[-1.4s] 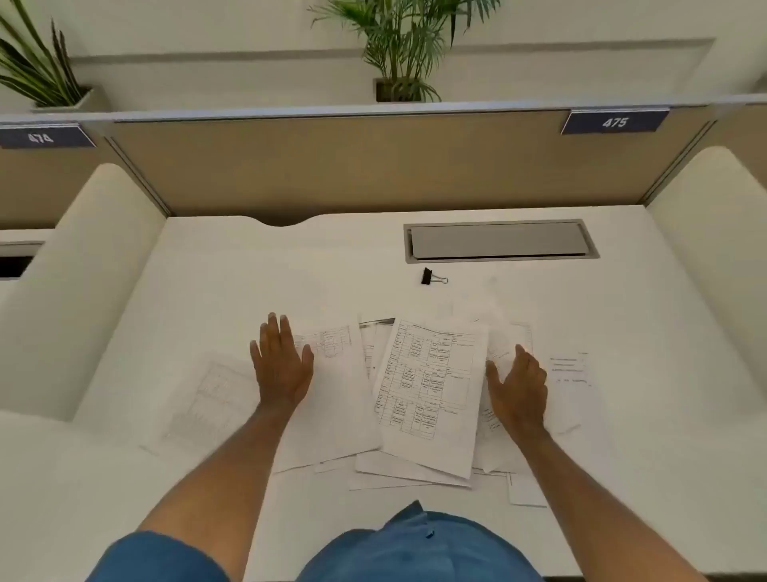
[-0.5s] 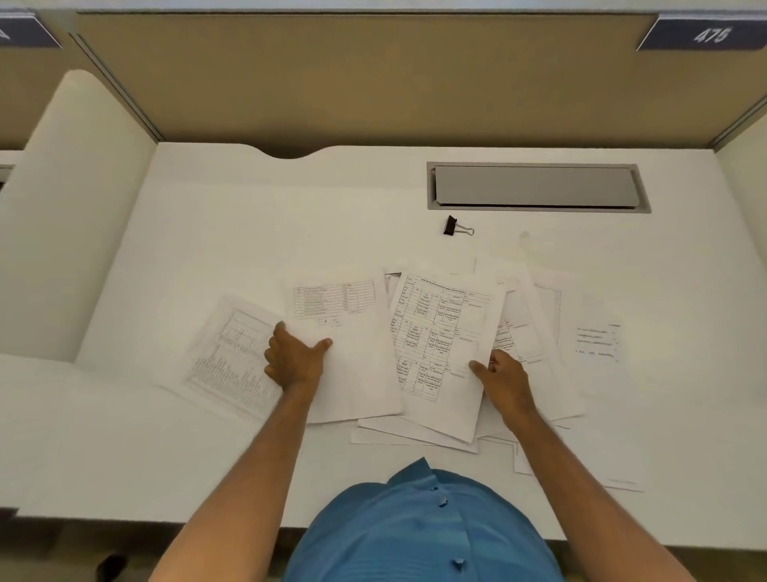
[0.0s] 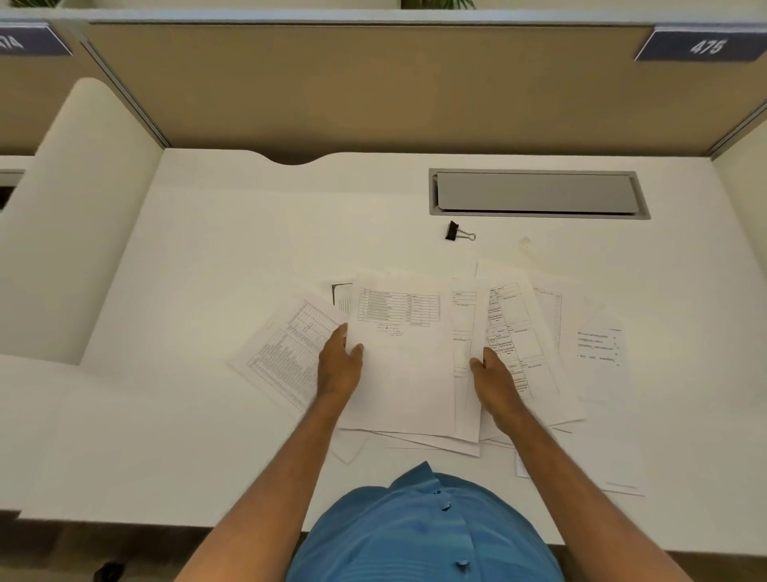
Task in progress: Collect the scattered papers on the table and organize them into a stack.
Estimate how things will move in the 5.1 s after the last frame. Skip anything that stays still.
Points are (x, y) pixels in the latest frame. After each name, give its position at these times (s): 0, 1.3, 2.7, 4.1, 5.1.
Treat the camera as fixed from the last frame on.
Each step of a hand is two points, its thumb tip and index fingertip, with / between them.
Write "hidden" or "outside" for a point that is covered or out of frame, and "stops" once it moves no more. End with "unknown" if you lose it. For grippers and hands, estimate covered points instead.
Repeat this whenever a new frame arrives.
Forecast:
stack of white printed papers: (407, 360) (414, 365) (415, 370) (396, 292) (441, 304)
left hand: (358, 345)/(345, 327) (350, 339)/(326, 318) (370, 344)/(369, 344) (352, 284)/(356, 272) (397, 320)/(390, 283)
right hand: (476, 361)/(467, 363) (462, 368)/(469, 348) (516, 364)/(535, 348) (497, 324)/(480, 327) (484, 324)/(497, 294)

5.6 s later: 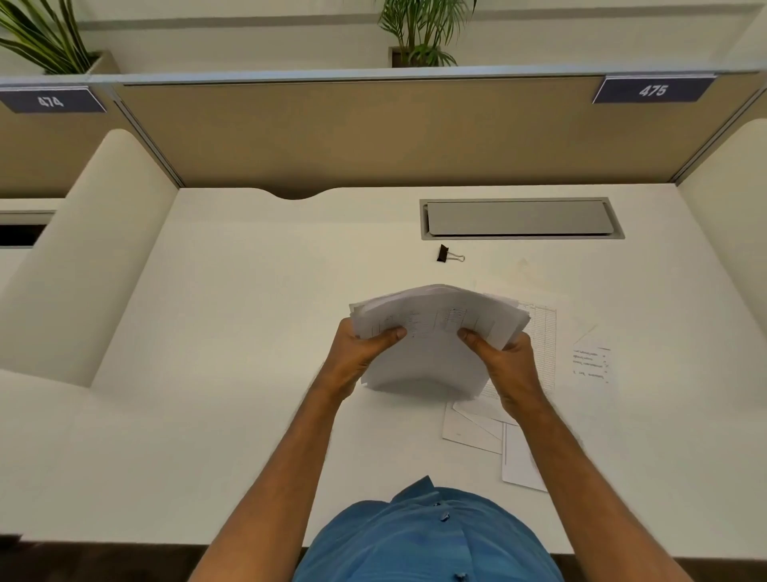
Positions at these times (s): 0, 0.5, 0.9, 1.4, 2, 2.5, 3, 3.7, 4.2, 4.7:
stack of white printed papers: (431, 340) (431, 344) (427, 329) (403, 356) (417, 364) (419, 364) (423, 373) (423, 379) (428, 376) (432, 390)
left hand: (402, 333)/(397, 304) (405, 347)/(400, 320) (389, 343)/(388, 336) (372, 365)/(371, 359) (384, 369)/(383, 363) (382, 360)/(379, 356) (384, 370)/(381, 362) (390, 371)/(382, 366) (390, 360)/(384, 356) (395, 363)/(387, 357)
right hand: (463, 332)/(471, 315) (454, 357)/(465, 333) (471, 354)/(476, 343) (557, 379)/(619, 413) (496, 383)/(549, 363) (480, 383)/(529, 358) (487, 379)/(535, 367) (498, 384)/(529, 382) (499, 385)/(524, 380) (503, 380)/(540, 372)

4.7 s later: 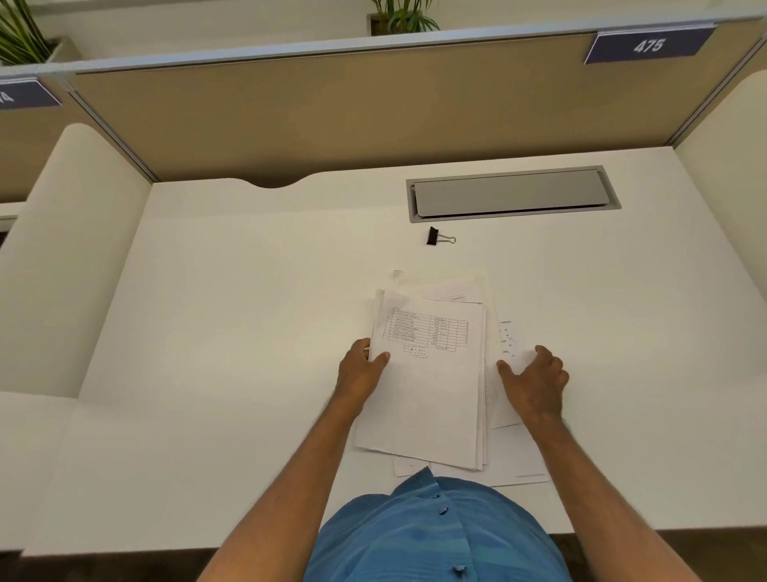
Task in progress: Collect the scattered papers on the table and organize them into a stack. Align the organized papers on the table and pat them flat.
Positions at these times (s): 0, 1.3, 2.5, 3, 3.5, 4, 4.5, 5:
stack of white printed papers: (428, 379) (438, 376) (440, 304) (433, 303) (432, 309) (433, 284) (430, 307) (426, 313)
left hand: (388, 355)/(380, 348) (400, 348)/(395, 332) (393, 260)/(390, 265) (381, 249)/(390, 257) (412, 277)/(400, 255) (395, 270)/(396, 254) (405, 297)/(400, 276) (397, 338)/(396, 331)
right hand: (499, 365)/(537, 354) (474, 363)/(475, 344) (515, 251)/(505, 277) (508, 258)/(508, 254) (471, 271)/(480, 260) (469, 275)/(477, 256) (460, 300)/(469, 276) (459, 336)/(460, 326)

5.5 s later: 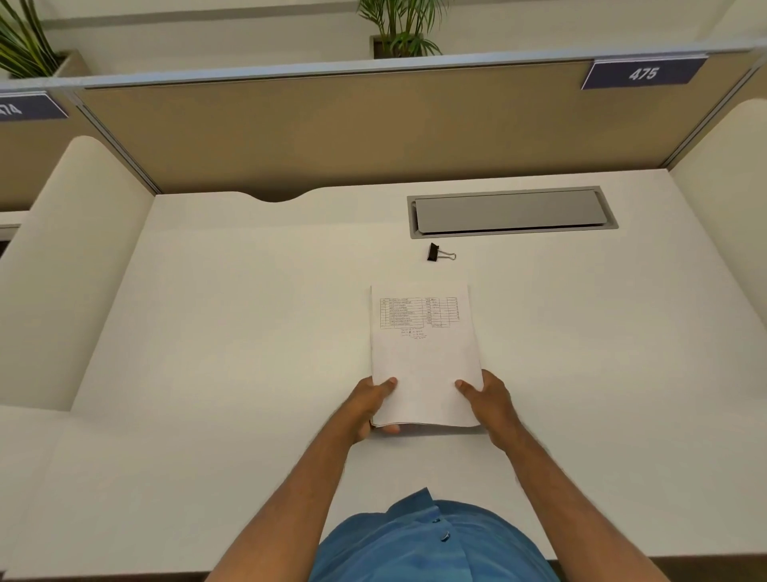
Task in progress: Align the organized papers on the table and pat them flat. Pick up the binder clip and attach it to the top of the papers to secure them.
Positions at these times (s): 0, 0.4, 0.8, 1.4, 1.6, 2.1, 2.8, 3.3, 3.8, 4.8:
stack of white printed papers: (424, 355) (426, 356) (422, 341) (437, 332) (434, 327) (425, 380) stops
left hand: (396, 380)/(394, 382) (393, 384)/(388, 390) (382, 350)/(384, 339) (390, 339)/(394, 331) (384, 340)/(393, 328) (374, 380)/(374, 384) (375, 370)/(364, 373) (383, 355)/(360, 338) (391, 314)/(369, 291) (390, 315)/(368, 292)
right hand: (459, 382)/(467, 374) (471, 372)/(471, 370) (478, 361)/(470, 351) (482, 345)/(473, 338) (481, 347)/(474, 327) (475, 382)/(477, 372) (470, 377)/(473, 367) (465, 367)/(478, 346) (437, 293)/(446, 271) (434, 256)/(428, 242)

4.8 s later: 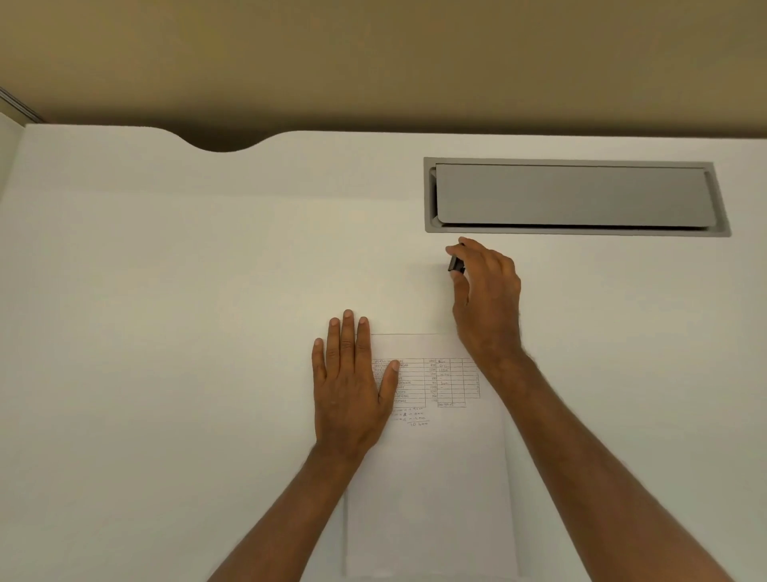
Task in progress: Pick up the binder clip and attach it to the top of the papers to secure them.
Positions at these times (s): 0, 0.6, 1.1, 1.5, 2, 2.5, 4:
black binder clip: (457, 263) (478, 412) (485, 495) (498, 519) (466, 556) (455, 549) (442, 499)
left hand: (388, 361)/(356, 320) (444, 456)/(454, 439) (453, 548)/(459, 536) (440, 555)/(448, 551) (443, 537)/(475, 514) (462, 560)/(449, 532) (427, 506)/(429, 504)
right hand: (461, 275)/(454, 251) (485, 428)/(487, 401) (496, 514)/(492, 478) (512, 539)/(503, 496) (487, 575)/(464, 524) (507, 560)/(480, 549) (427, 560)/(432, 499)

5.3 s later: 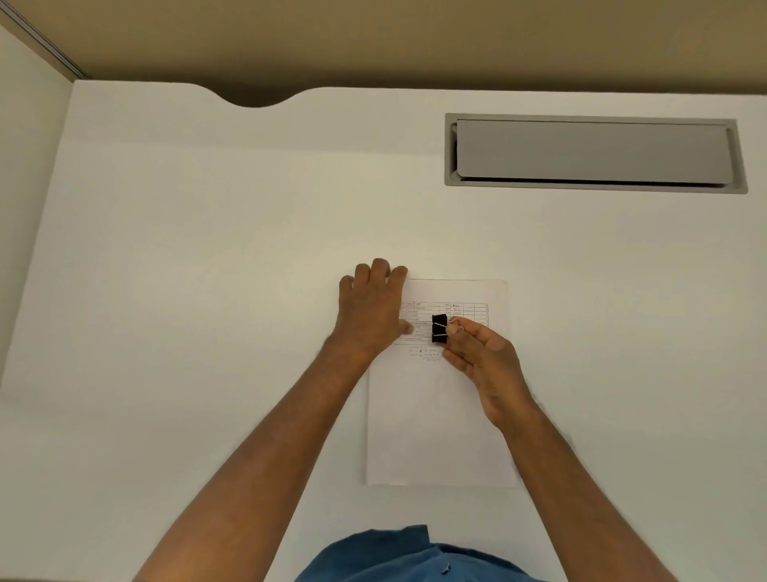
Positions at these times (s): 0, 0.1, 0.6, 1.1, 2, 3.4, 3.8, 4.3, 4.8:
stack of white printed papers: (440, 379) (440, 379) (440, 379) (438, 379) (439, 377) (451, 400) (447, 405) (437, 393) (429, 363)
black binder clip: (441, 329) (441, 327) (440, 328) (441, 328) (441, 328) (439, 317) (434, 317) (414, 295) (379, 271)
left hand: (411, 328)/(398, 270) (412, 326)/(402, 265) (413, 324)/(397, 278) (412, 325)/(399, 273) (388, 299)/(396, 298) (396, 327)/(409, 317) (398, 325)/(411, 315) (385, 305)/(395, 330) (359, 289)/(371, 305)
right hand: (452, 330)/(451, 321) (453, 329)/(452, 321) (452, 327)/(451, 321) (452, 327)/(452, 320) (452, 329)/(451, 322) (443, 327)/(447, 300) (435, 330)/(435, 282) (502, 324)/(533, 290) (486, 396)/(493, 370)

